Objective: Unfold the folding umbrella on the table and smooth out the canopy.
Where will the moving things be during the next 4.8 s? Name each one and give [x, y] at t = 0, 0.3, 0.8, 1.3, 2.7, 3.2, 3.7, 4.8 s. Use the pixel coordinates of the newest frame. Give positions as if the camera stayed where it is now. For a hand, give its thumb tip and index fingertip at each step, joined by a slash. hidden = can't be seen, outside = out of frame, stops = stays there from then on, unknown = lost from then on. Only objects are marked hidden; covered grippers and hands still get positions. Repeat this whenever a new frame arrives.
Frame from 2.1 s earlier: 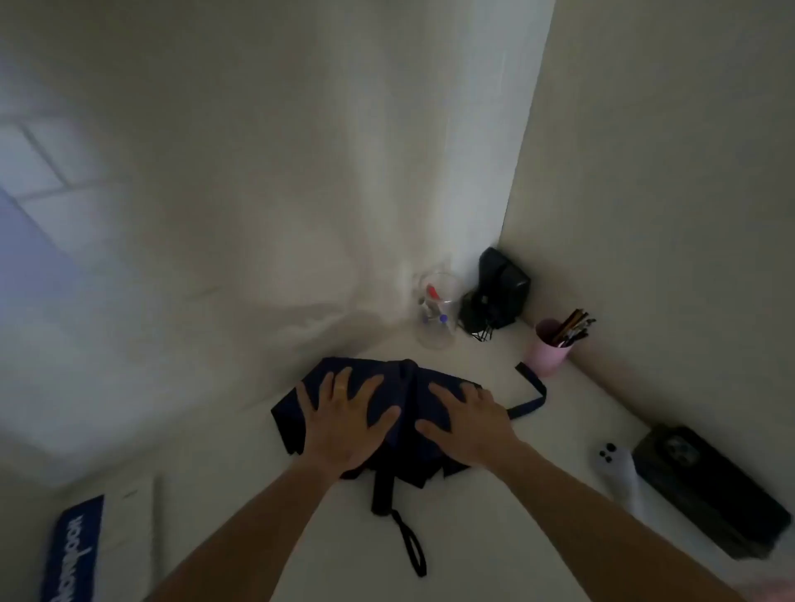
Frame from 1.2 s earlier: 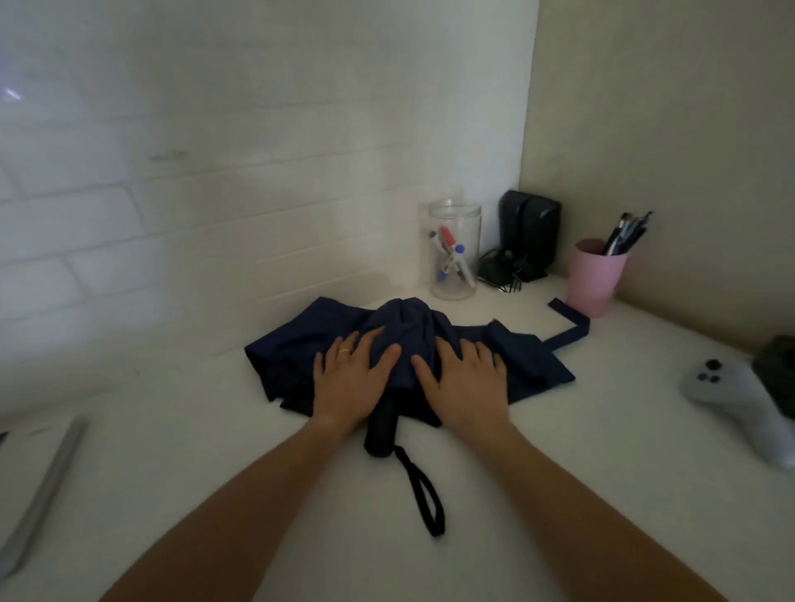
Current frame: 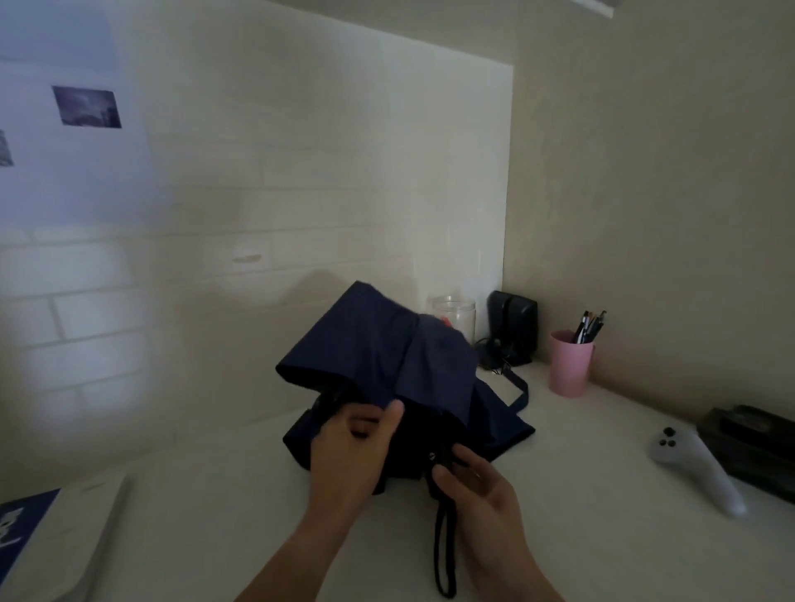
navy blue folding umbrella: [404, 379] [430, 381] [430, 393] [457, 365] [419, 414] [419, 424] [390, 426] [335, 428]
left hand: [398, 405]/[387, 418] [439, 460]/[426, 445] [416, 469]/[408, 438] [448, 432]/[434, 417] [402, 374]/[391, 357] [398, 374]/[398, 359] [348, 414]/[355, 373] [359, 493]/[372, 442]
right hand: [432, 482]/[446, 455] [401, 499]/[427, 469] [505, 382]/[510, 392] [435, 407]/[470, 386] [409, 506]/[434, 405] [419, 393]/[441, 330] [441, 402]/[448, 356] [460, 505]/[455, 498]

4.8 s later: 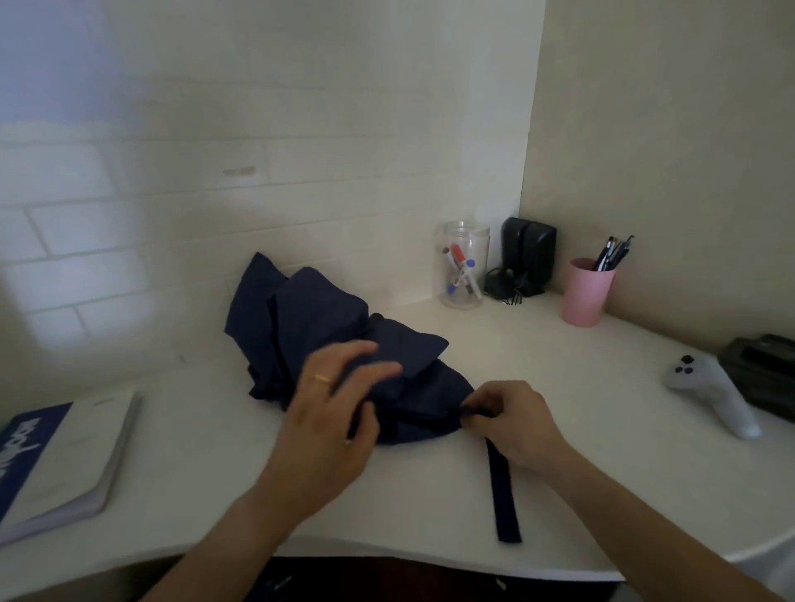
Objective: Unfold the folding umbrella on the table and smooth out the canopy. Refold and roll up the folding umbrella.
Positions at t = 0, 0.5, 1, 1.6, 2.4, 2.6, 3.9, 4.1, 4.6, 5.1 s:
navy blue folding umbrella: [342, 348] [345, 358] [343, 358] [345, 362] [379, 311] [404, 314] [413, 367] [411, 365] [407, 380] [408, 385]
left hand: [367, 408]/[380, 359] [420, 436]/[427, 427] [436, 433]/[428, 427] [321, 370]/[283, 344] [384, 335]/[355, 264] [386, 297]/[376, 260] [410, 464]/[408, 438] [394, 456]/[394, 452] [379, 465]/[394, 432] [373, 481]/[379, 427]
right hand: [467, 423]/[463, 416] [473, 457]/[472, 423] [468, 435]/[463, 434] [428, 419]/[405, 360] [407, 279]/[400, 279] [444, 264]/[431, 295] [489, 454]/[482, 427] [469, 450]/[451, 427] [432, 451]/[415, 444] [432, 469]/[425, 424]

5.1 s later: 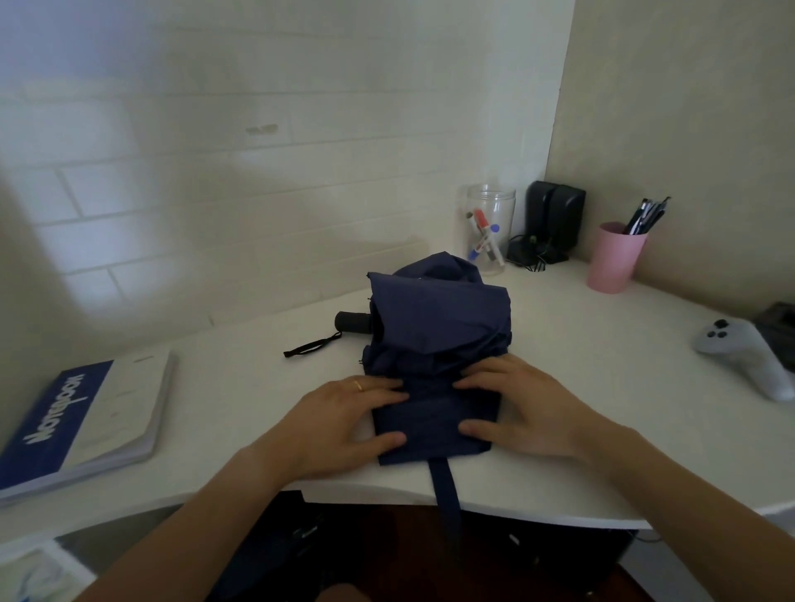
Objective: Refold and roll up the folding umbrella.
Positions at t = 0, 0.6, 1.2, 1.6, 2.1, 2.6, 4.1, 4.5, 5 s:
left hand: [405, 435]/[409, 385] [385, 413]/[386, 377] [411, 368]/[383, 339] [403, 300]/[393, 311] [375, 282]/[383, 291] [400, 336]/[428, 340] [436, 433]/[427, 370] [394, 420]/[395, 399] [388, 400]/[387, 397]
right hand: [462, 425]/[453, 384] [473, 417]/[456, 372] [462, 359]/[461, 308] [480, 208]/[496, 211] [481, 348]/[493, 300] [470, 393]/[476, 337] [467, 425]/[453, 373] [475, 418]/[482, 387] [490, 415]/[482, 407]

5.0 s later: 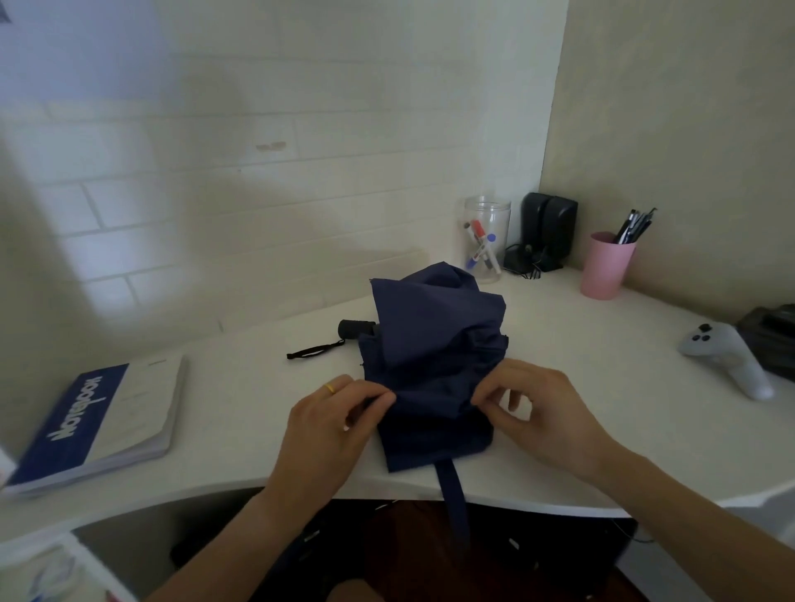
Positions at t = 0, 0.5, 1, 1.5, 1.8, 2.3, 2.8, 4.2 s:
left hand: [390, 398]/[389, 396] [408, 450]/[395, 451] [409, 454]/[428, 409] [401, 392]/[382, 371] [404, 308]/[403, 310] [382, 332]/[390, 328] [404, 341]/[403, 331] [405, 436]/[353, 441]
right hand: [485, 413]/[477, 404] [492, 430]/[498, 422] [475, 439]/[451, 402] [475, 374]/[476, 344] [474, 340]/[462, 319] [485, 378]/[495, 342] [466, 391]/[463, 362] [462, 445]/[440, 403]

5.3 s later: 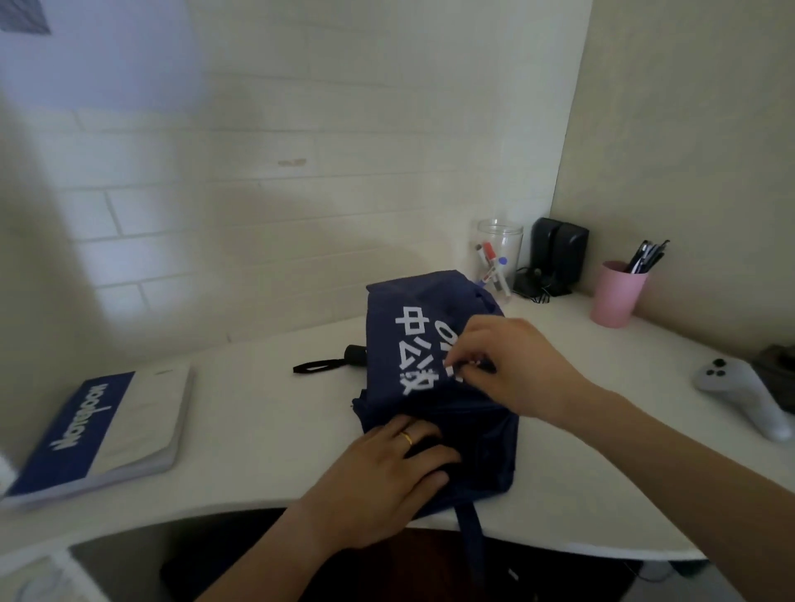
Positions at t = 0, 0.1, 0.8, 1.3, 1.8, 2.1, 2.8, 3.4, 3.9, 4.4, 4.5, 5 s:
navy blue folding umbrella: [437, 382] [436, 380] [444, 390] [437, 402] [442, 408] [439, 408] [445, 411] [459, 408] [451, 414] [454, 408] [453, 409] [443, 402]
left hand: [446, 466]/[459, 450] [442, 473]/[456, 449] [407, 343]/[404, 340] [393, 433]/[385, 385] [389, 458]/[393, 450] [393, 434]/[379, 456] [349, 450]/[370, 440] [428, 466]/[458, 448] [404, 498]/[378, 467] [437, 464]/[453, 436] [436, 466]/[454, 437] [438, 458]/[454, 429]
right hand: [460, 368]/[445, 364] [467, 407]/[447, 404] [483, 431]/[494, 406] [497, 413]/[498, 420] [498, 452]/[512, 459] [479, 424]/[496, 386] [509, 454]/[487, 404] [509, 468]/[496, 478] [479, 486]/[466, 440] [493, 342]/[507, 327] [478, 334]/[507, 342] [453, 351]/[452, 336]

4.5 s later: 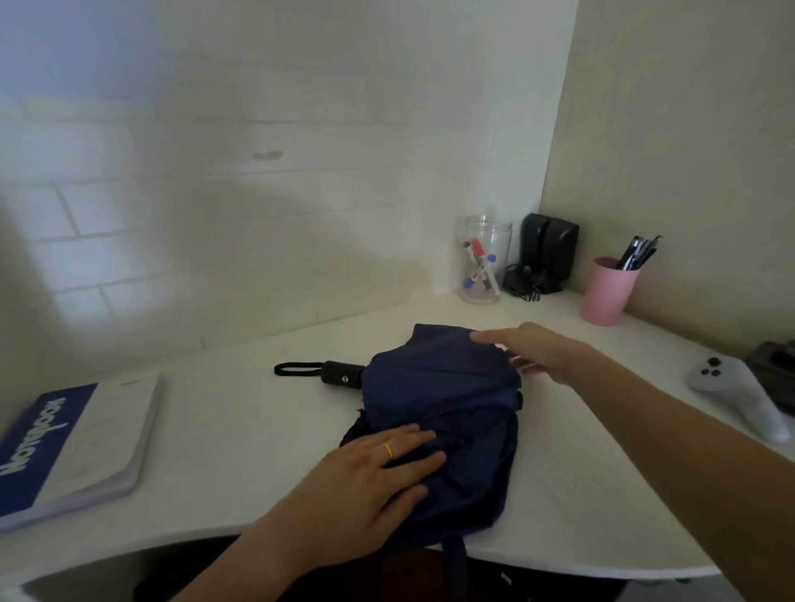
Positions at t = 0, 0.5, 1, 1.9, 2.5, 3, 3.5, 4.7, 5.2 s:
navy blue folding umbrella: [441, 420] [430, 414] [428, 436] [430, 435] [422, 446] [430, 461] [428, 460] [429, 441] [471, 453]
left hand: [423, 485]/[442, 451] [425, 476]/[443, 442] [370, 451]/[375, 446] [397, 490]/[411, 467] [401, 467]/[380, 473] [406, 450]/[412, 407] [416, 451]/[423, 409] [435, 459]/[412, 424] [457, 462]/[456, 420]
right hand: [467, 338]/[498, 345] [440, 359]/[438, 342] [452, 484]/[429, 477] [449, 412]/[450, 399] [471, 441]/[438, 383] [472, 444]/[443, 402] [481, 457]/[468, 425] [499, 590]/[487, 545] [514, 582]/[494, 564]

